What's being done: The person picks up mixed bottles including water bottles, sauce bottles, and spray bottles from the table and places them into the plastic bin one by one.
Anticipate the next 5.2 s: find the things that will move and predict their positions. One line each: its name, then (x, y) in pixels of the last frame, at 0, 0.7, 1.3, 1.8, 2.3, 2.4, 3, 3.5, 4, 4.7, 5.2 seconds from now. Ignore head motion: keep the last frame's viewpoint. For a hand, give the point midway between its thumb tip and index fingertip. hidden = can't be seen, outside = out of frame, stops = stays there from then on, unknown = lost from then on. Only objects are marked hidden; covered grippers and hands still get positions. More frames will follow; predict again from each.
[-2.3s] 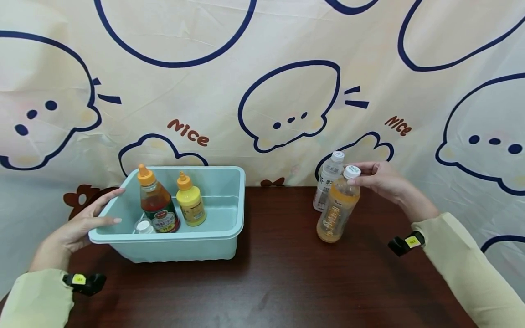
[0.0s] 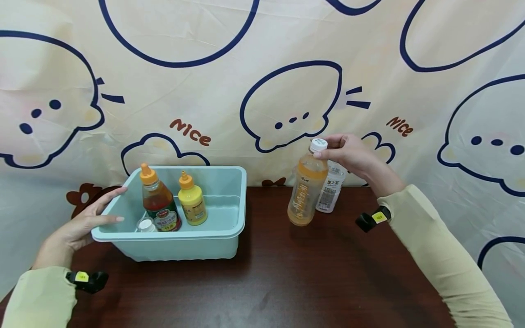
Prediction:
orange-labeled drink bottle with white cap: (308, 186) (301, 177) (293, 169) (287, 161) (277, 157) (274, 155) (262, 151) (249, 148) (233, 150) (222, 160) (221, 169)
right hand: (308, 149) (301, 139) (295, 126) (288, 117) (278, 111) (276, 109) (264, 102) (250, 99) (235, 100) (217, 114) (215, 127)

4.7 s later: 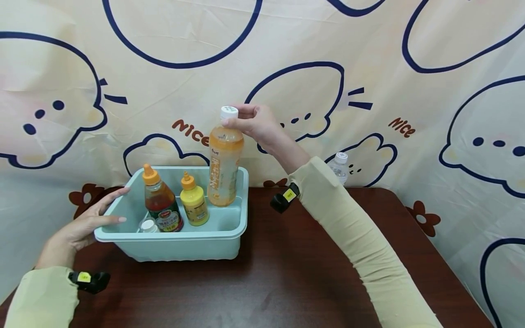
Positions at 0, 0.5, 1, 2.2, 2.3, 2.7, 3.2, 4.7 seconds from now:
orange-labeled drink bottle with white cap: (225, 161) (223, 170) (223, 178) (223, 187) (223, 188) stops
right hand: (220, 115) (217, 128) (215, 138) (211, 154) (211, 155) (212, 157) (212, 160) (230, 148)

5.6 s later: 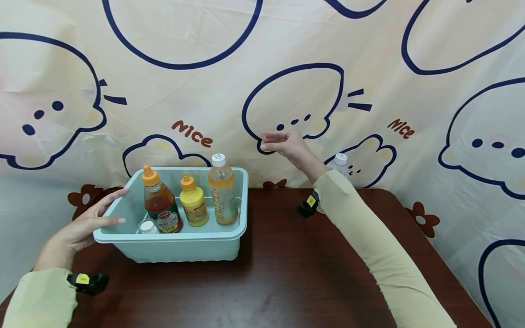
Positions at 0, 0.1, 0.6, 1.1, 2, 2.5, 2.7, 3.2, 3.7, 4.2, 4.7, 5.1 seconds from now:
clear tea bottle with white label: (339, 166) (339, 166) (339, 166) (339, 166) (339, 166) (339, 166) (339, 166) (339, 166) (339, 166) (333, 185) stops
right hand: (258, 140) (262, 140) (282, 134) (298, 132) (320, 132) (331, 136) (333, 138) (337, 146) (335, 151) (333, 156) stops

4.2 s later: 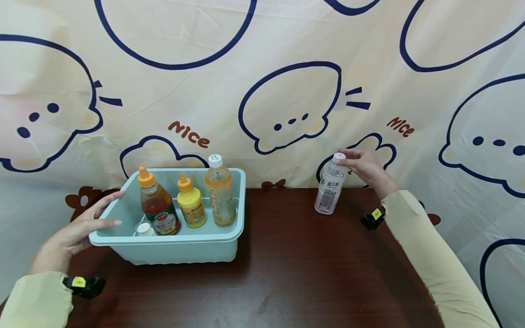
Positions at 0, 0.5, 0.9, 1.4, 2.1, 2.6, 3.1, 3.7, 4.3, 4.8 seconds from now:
clear tea bottle with white label: (331, 185) (331, 184) (329, 183) (325, 179) (320, 173) (314, 169) (303, 167) (295, 164) (287, 162) (280, 159)
right hand: (332, 156) (331, 159) (330, 157) (326, 152) (322, 143) (314, 138) (305, 134) (297, 130) (289, 124) (282, 119)

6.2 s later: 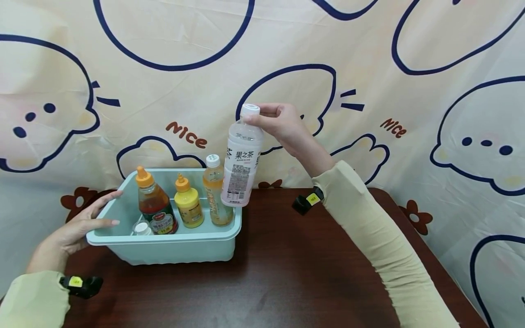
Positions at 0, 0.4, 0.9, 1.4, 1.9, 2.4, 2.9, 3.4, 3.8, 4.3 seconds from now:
clear tea bottle with white label: (242, 159) (231, 163) (220, 172) (217, 186) (216, 197) (214, 204) (213, 208) stops
right hand: (242, 113) (228, 116) (215, 127) (211, 145) (207, 161) (204, 171) (202, 178) (202, 182) (202, 184) (201, 187)

